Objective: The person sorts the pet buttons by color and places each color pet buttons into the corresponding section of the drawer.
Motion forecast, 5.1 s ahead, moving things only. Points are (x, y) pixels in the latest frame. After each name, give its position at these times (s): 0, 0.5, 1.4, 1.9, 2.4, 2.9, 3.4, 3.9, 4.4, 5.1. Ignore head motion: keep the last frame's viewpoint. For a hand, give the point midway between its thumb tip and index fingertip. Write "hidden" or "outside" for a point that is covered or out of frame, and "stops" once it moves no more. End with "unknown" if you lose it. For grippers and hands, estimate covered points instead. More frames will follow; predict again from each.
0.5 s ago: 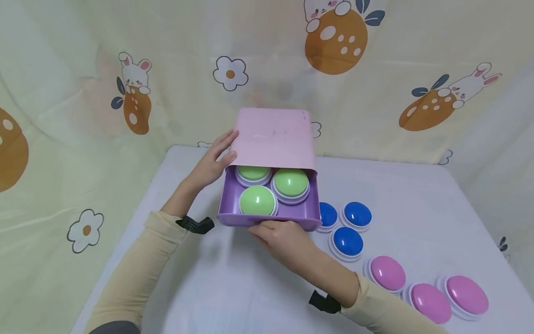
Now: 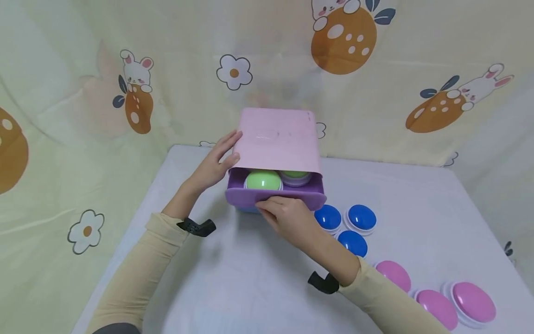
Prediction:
purple drawer with brass knob: (275, 196) (275, 180) (275, 175) (275, 175) (275, 175) (275, 175) (274, 188) (275, 199) (275, 199) (279, 182)
purple drawer with brass knob: hidden (268, 195) (268, 195) (268, 195) (276, 197) (276, 196) (274, 208) (276, 220) (275, 220) (279, 215)
right hand: (267, 209) (269, 202) (292, 206) (291, 199) (290, 192) (282, 195) (283, 209) (286, 218) (288, 215) (293, 206)

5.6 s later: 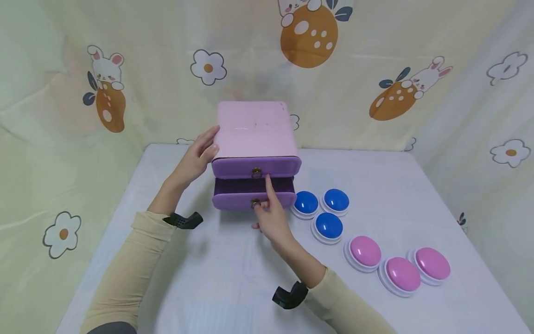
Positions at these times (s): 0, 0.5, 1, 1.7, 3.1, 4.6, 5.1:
blue pet button: (335, 201) (335, 201) (335, 201) (335, 201) (333, 198) (279, 194) (252, 193)
right hand: (270, 188) (272, 189) (270, 200) (265, 177) (331, 193) (284, 188) (257, 186)

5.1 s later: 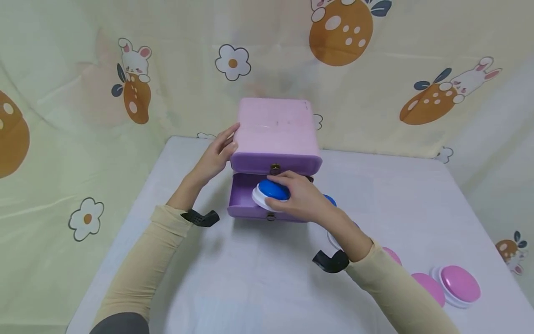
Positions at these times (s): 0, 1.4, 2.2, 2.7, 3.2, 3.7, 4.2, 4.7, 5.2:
blue pet button: (271, 194) (269, 198) (256, 188) (255, 181) stops
blue pet button: (330, 200) (330, 200) (330, 200) (330, 200) (330, 200) (330, 200) (325, 205) (334, 189) (333, 191)
right hand: (276, 188) (287, 197) (267, 185) (269, 186) (288, 197) (341, 193) (328, 205) (341, 188) (340, 190)

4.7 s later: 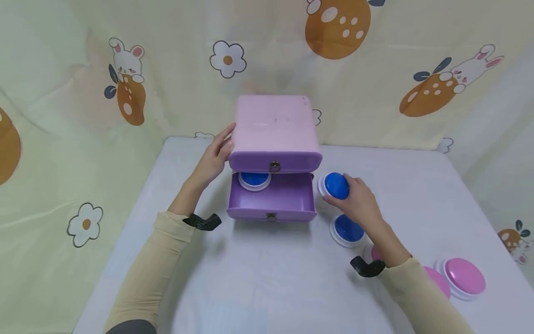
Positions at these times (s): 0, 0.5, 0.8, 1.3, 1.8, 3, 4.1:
blue pet button: (334, 186) (332, 191) (303, 199) (282, 193) (284, 189) (288, 188) (296, 186)
right hand: (341, 185) (340, 188) (310, 194) (291, 187) (293, 184) (298, 185) (342, 200)

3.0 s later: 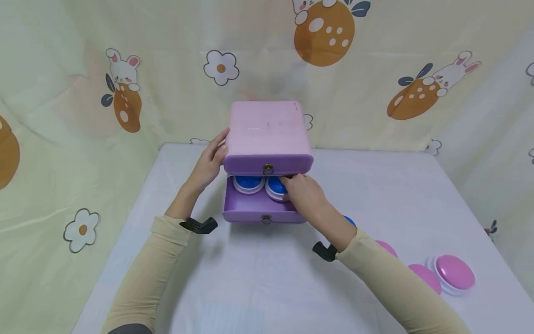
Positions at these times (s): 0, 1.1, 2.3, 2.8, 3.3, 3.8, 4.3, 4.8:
blue pet button: (348, 225) (348, 225) (340, 230) (338, 204) (295, 209) (281, 195) (266, 197) (262, 200)
right hand: (291, 187) (334, 200) (343, 226) (342, 203) (302, 206) (286, 192) (273, 195) (270, 202)

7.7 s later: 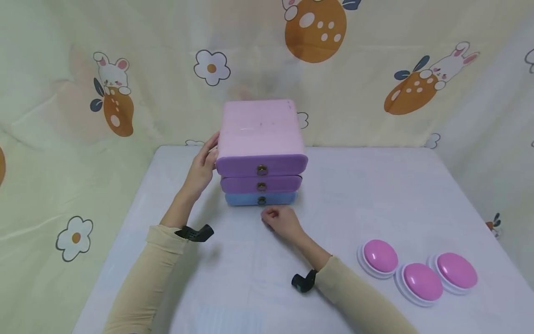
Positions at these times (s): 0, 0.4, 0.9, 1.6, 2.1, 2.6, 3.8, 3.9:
light blue drawer: (260, 199) (261, 199) (260, 199) (261, 205) (258, 212) (260, 202) stops
right hand: (273, 211) (272, 203) (268, 202) (274, 213) (270, 208) (271, 207) (270, 197) (268, 197)

